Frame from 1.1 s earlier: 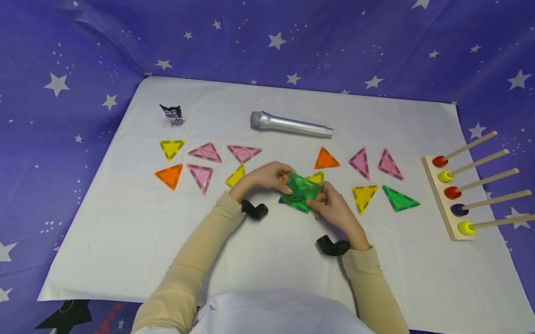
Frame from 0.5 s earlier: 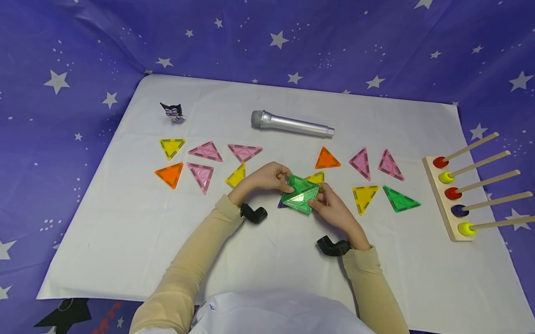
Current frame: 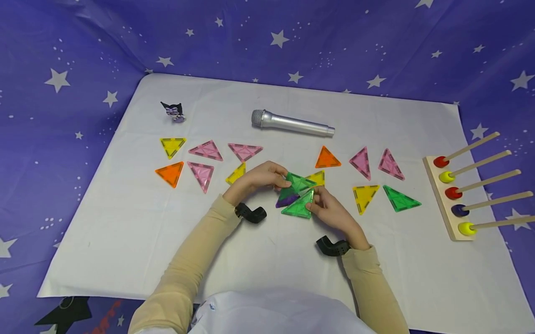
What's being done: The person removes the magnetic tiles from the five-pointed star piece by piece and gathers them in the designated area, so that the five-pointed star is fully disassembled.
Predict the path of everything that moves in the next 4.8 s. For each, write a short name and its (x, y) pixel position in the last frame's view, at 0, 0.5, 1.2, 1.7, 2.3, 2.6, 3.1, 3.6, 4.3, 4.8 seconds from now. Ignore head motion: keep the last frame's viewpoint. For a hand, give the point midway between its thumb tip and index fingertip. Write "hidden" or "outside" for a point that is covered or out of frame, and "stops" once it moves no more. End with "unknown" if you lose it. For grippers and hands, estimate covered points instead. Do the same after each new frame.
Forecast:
green triangular magnetic tile: (297, 186) (294, 182) (282, 161) (261, 170) (224, 205) (223, 208) (225, 213) stops
left hand: (286, 185) (288, 184) (274, 166) (252, 174) (216, 208) (215, 211) (231, 209) (279, 193) (283, 199) (280, 198)

